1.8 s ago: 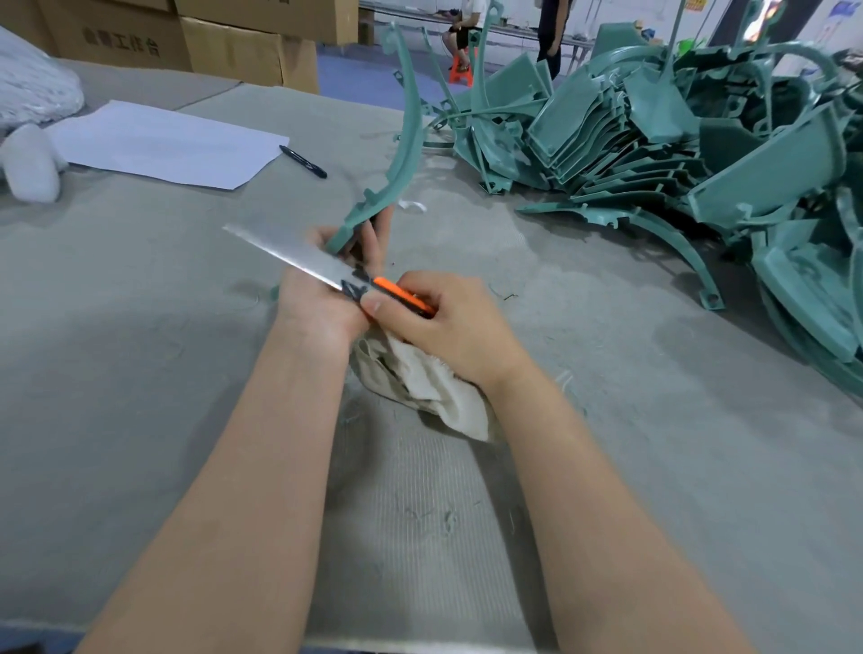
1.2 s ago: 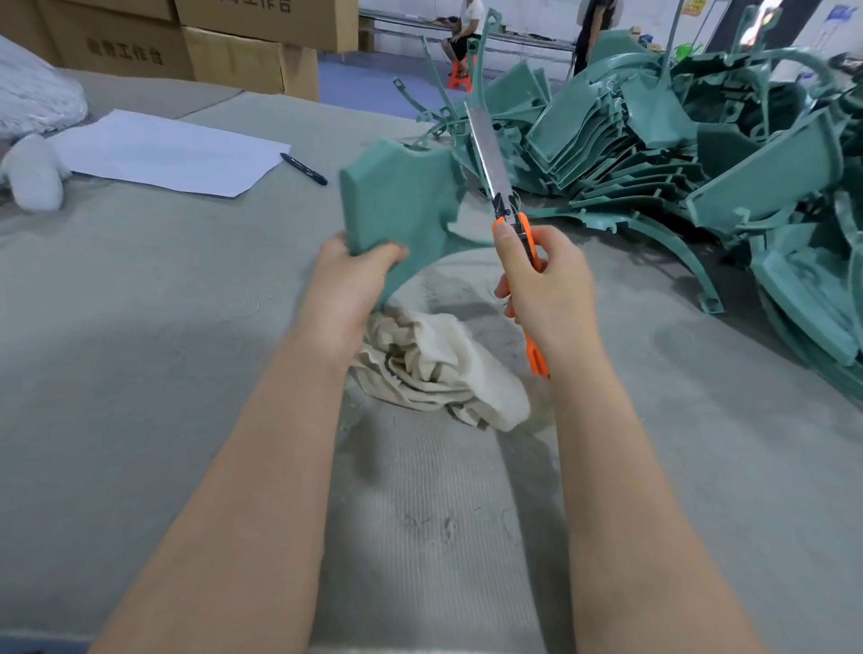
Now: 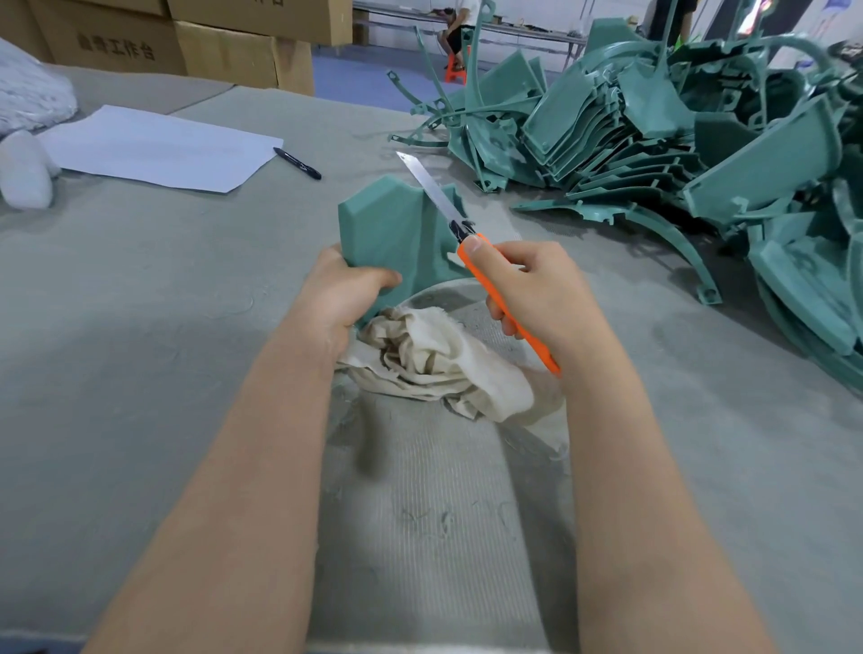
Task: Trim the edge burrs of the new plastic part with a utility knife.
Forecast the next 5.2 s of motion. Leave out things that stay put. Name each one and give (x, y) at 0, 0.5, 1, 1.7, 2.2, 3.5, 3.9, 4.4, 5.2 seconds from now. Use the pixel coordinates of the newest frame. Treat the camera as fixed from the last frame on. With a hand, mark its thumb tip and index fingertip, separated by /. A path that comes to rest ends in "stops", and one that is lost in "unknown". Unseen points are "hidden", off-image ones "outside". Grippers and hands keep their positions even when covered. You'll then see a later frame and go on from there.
green plastic part with curved arm: (402, 236) (412, 224) (408, 239) (420, 217) (404, 239) (405, 239) (413, 215) (400, 241) (399, 243)
orange utility knife: (475, 251) (413, 272) (479, 238) (422, 255) (460, 227) (461, 223) (408, 244) (453, 229) (443, 229)
left hand: (399, 280)/(392, 252) (391, 269)/(416, 273) (405, 283)/(403, 257) (405, 279)/(408, 257) (406, 281)/(408, 252) (408, 282)/(407, 253) (401, 277)/(409, 261) (404, 281)/(405, 255) (406, 280)/(408, 254)
right hand: (469, 234)/(463, 273) (409, 246)/(396, 299) (473, 214)/(463, 255) (413, 239)/(422, 286) (443, 218)/(454, 265) (448, 217)/(450, 265) (391, 249)/(414, 284) (436, 221)/(452, 274) (425, 223)/(444, 266)

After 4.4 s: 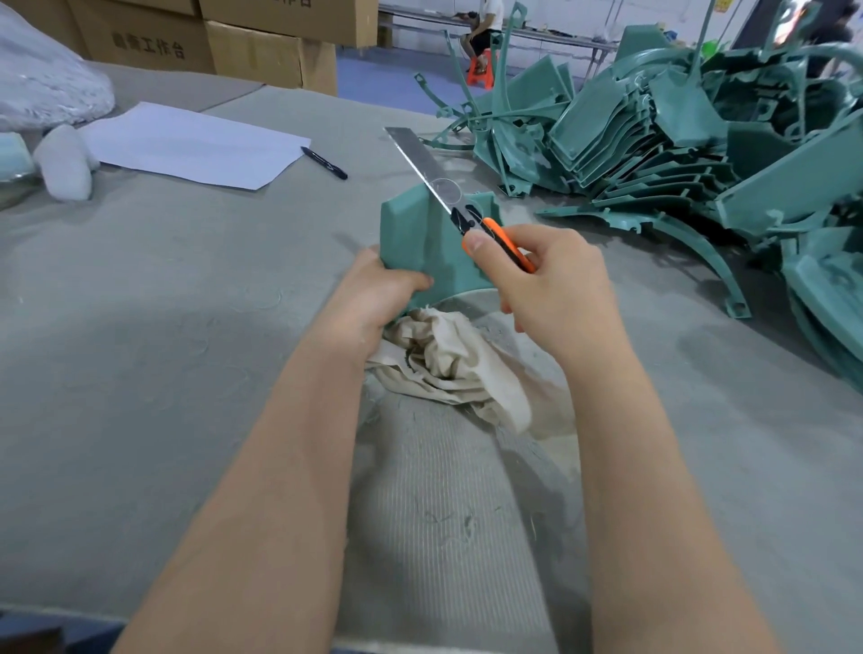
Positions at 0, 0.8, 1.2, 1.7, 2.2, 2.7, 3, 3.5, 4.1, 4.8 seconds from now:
green plastic part with curved arm: (427, 243) (426, 245) (437, 224) (440, 204) (507, 199) (406, 201) (413, 192) (416, 194) (414, 195) (409, 196)
orange utility knife: (485, 233) (475, 233) (429, 266) (519, 204) (634, 215) (574, 222) (552, 219) (546, 227) (543, 226) (538, 228)
left hand: (429, 283)/(432, 257) (431, 282)/(435, 257) (426, 281)/(436, 266) (409, 249)/(430, 226) (501, 211)/(423, 180) (377, 197)/(380, 195) (376, 189)/(378, 181) (378, 192)/(380, 188) (373, 191)/(375, 187) (368, 193)/(368, 188)
right hand: (468, 225)/(482, 278) (459, 227)/(473, 270) (409, 269)/(438, 302) (462, 196)/(501, 224) (576, 237)/(593, 230) (576, 195)/(555, 255) (548, 202)/(556, 267) (534, 211)/(552, 273) (535, 207)/(541, 273) (532, 209)/(543, 275)

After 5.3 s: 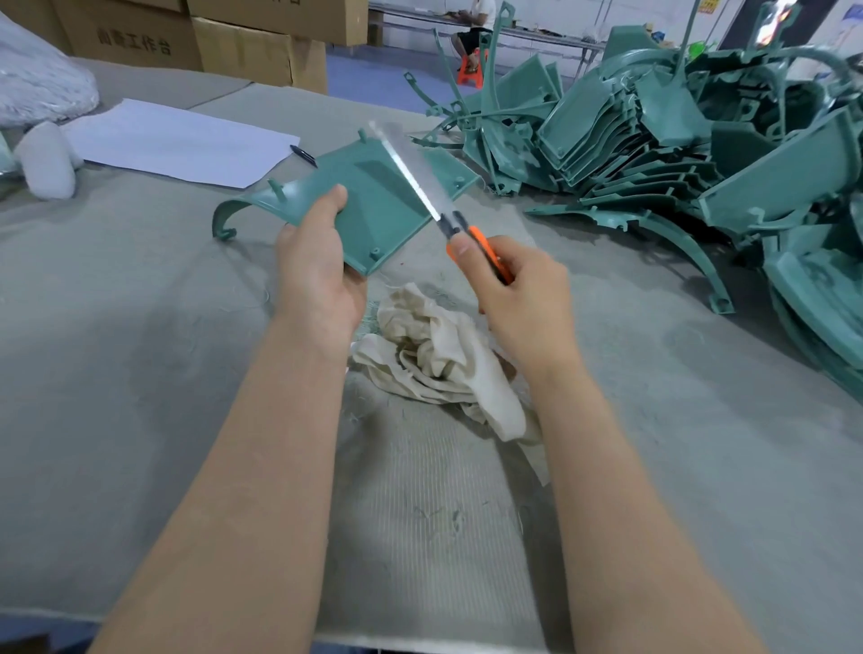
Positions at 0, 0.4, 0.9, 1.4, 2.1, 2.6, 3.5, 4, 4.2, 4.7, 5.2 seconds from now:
green plastic part with curved arm: (378, 200) (383, 193) (370, 191) (379, 192) (354, 182) (336, 163) (423, 204) (408, 190) (400, 194) (486, 211) (550, 177)
orange utility knife: (467, 240) (507, 240) (461, 242) (505, 240) (460, 257) (431, 278) (549, 317) stops
left hand: (346, 190)/(345, 185) (341, 190)/(338, 182) (336, 187)/(337, 180) (338, 189)/(339, 181) (321, 179)/(328, 170) (301, 170)/(320, 159) (399, 199)/(400, 184) (377, 189)/(375, 178) (367, 192)/(363, 187) (456, 209)/(456, 234) (481, 224)/(483, 222)
right hand: (453, 235)/(472, 287) (500, 222)/(520, 285) (449, 244)/(463, 290) (500, 228)/(515, 286) (451, 254)/(479, 305) (423, 279)/(433, 311) (578, 213)/(547, 231) (584, 242)/(558, 265) (564, 277)/(565, 244) (525, 238)/(529, 239) (569, 227)/(579, 227)

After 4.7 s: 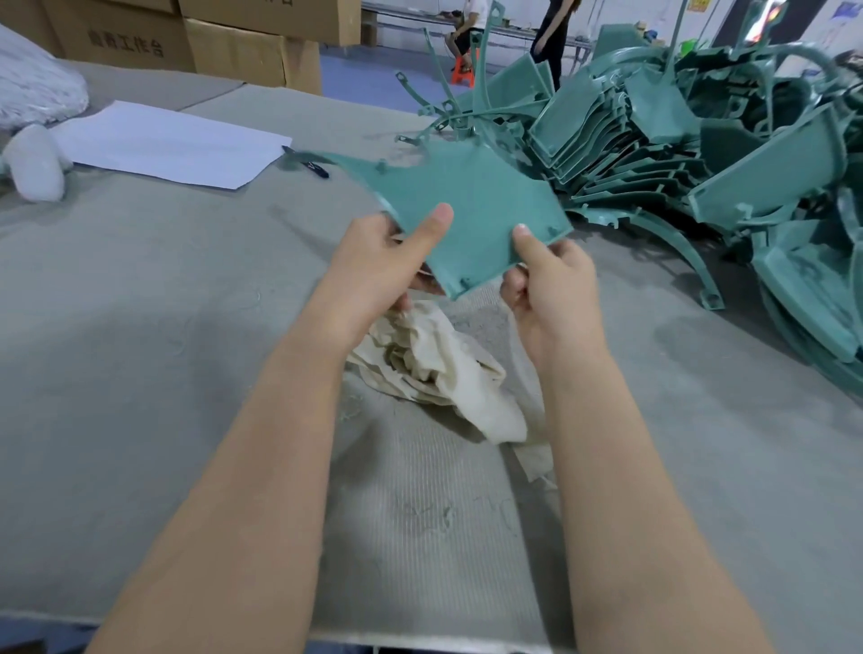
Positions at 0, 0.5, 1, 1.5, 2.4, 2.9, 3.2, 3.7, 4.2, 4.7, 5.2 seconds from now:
green plastic part with curved arm: (475, 209) (538, 174) (527, 179) (539, 181) (536, 183) (471, 184) (467, 183) (425, 206) (400, 225) (387, 222) (388, 218)
orange utility knife: (531, 312) (531, 312) (531, 312) (531, 312) (531, 312) (534, 317) (535, 319) (536, 321) (534, 219) (487, 263) (453, 235)
left hand: (444, 207)/(445, 232) (470, 222)/(471, 220) (447, 223)/(444, 245) (420, 235)/(427, 191) (339, 202)/(355, 219) (445, 204)/(457, 194) (453, 218)/(459, 201) (395, 205)/(395, 197) (373, 205)/(384, 192) (347, 186)/(345, 204) (351, 189)/(348, 207)
right hand: (514, 236)/(519, 236) (557, 225)/(567, 224) (551, 223)/(564, 218) (558, 229)/(568, 229) (553, 229)/(563, 227) (508, 227)/(510, 226) (498, 231)/(498, 232) (526, 333)/(545, 336) (522, 222)/(540, 202) (468, 259)/(473, 231) (439, 243)/(446, 207)

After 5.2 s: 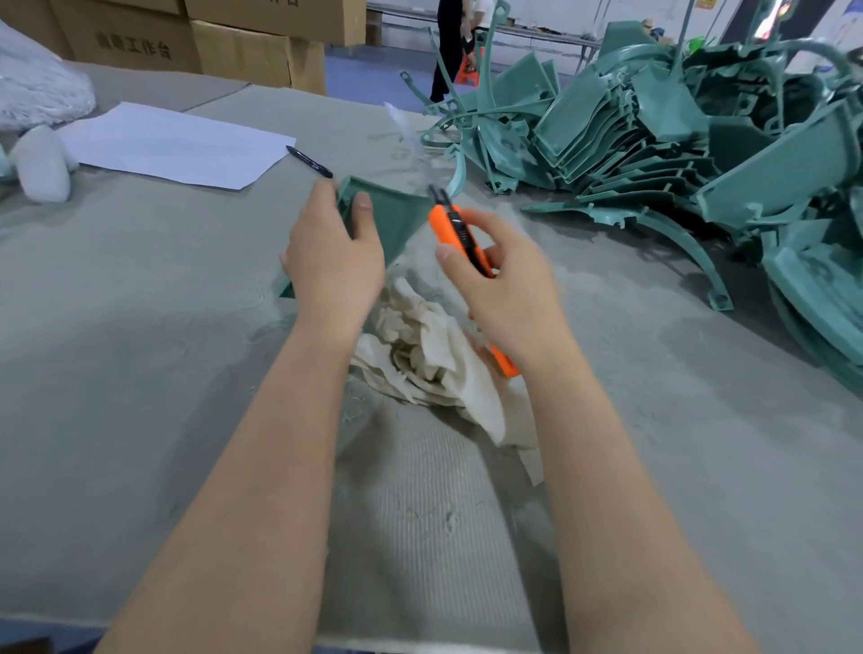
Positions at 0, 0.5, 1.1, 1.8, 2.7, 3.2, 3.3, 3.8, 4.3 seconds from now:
green plastic part with curved arm: (391, 218) (390, 218) (390, 224) (392, 216) (392, 209) (393, 217) (386, 210) (415, 205) (411, 286)
orange utility knife: (456, 236) (492, 267) (450, 259) (488, 273) (410, 258) (488, 256) (491, 254) (477, 234) (453, 246)
left hand: (355, 189)/(351, 207) (347, 186)/(345, 202) (354, 194)/(355, 208) (356, 193)/(350, 211) (356, 212)/(362, 203) (360, 198)/(357, 214) (342, 205)/(326, 181) (385, 174)/(393, 183) (425, 196)/(425, 201)
right hand: (443, 244)/(449, 207) (477, 265)/(475, 233) (432, 268)/(425, 225) (474, 249)/(464, 251) (408, 252)/(394, 241) (472, 252)/(472, 249) (476, 255)/(476, 252) (465, 241)/(464, 228) (446, 264)/(434, 230)

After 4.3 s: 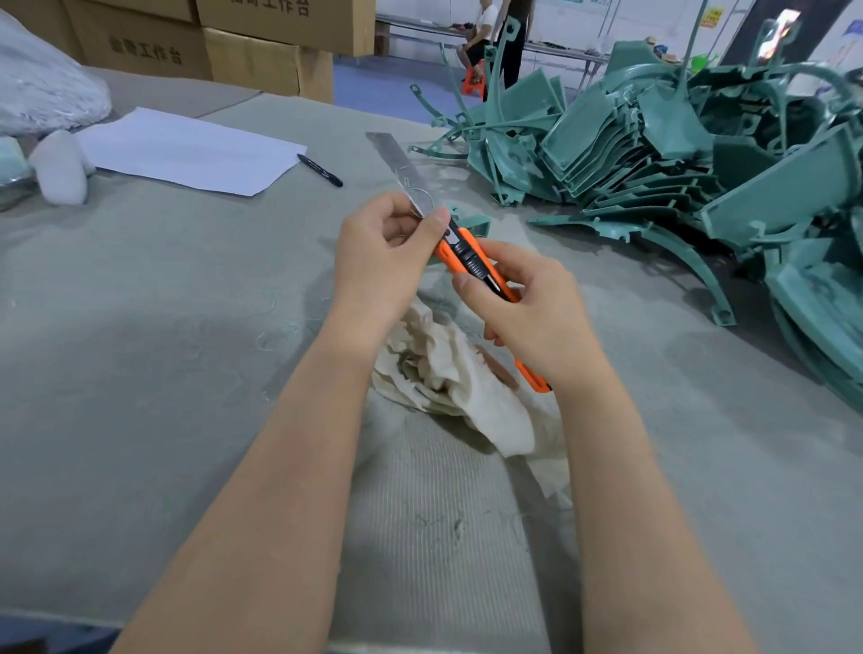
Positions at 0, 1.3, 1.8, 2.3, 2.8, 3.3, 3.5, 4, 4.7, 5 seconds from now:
green plastic part with curved arm: (438, 256) (438, 256) (438, 256) (438, 256) (438, 256) (422, 291) (425, 291) (436, 293) (441, 253) (433, 213)
orange utility knife: (467, 259) (484, 268) (477, 269) (460, 272) (509, 265) (528, 270) (527, 270) (498, 300) (522, 264) (526, 245)
left hand: (439, 209)/(438, 213) (320, 205)/(324, 200) (453, 218)/(450, 239) (413, 226)/(436, 250) (302, 239)/(266, 221) (466, 355)/(440, 292) (475, 340)/(431, 291) (424, 285)/(387, 269) (384, 218)/(381, 222) (460, 239)/(459, 222)
right hand: (458, 275)/(448, 242) (474, 282)/(471, 262) (468, 279)/(467, 256) (452, 284)/(451, 262) (498, 269)/(497, 266) (514, 271)/(520, 260) (515, 272)/(521, 261) (481, 304)/(484, 320) (493, 271)/(523, 260) (490, 251)/(523, 242)

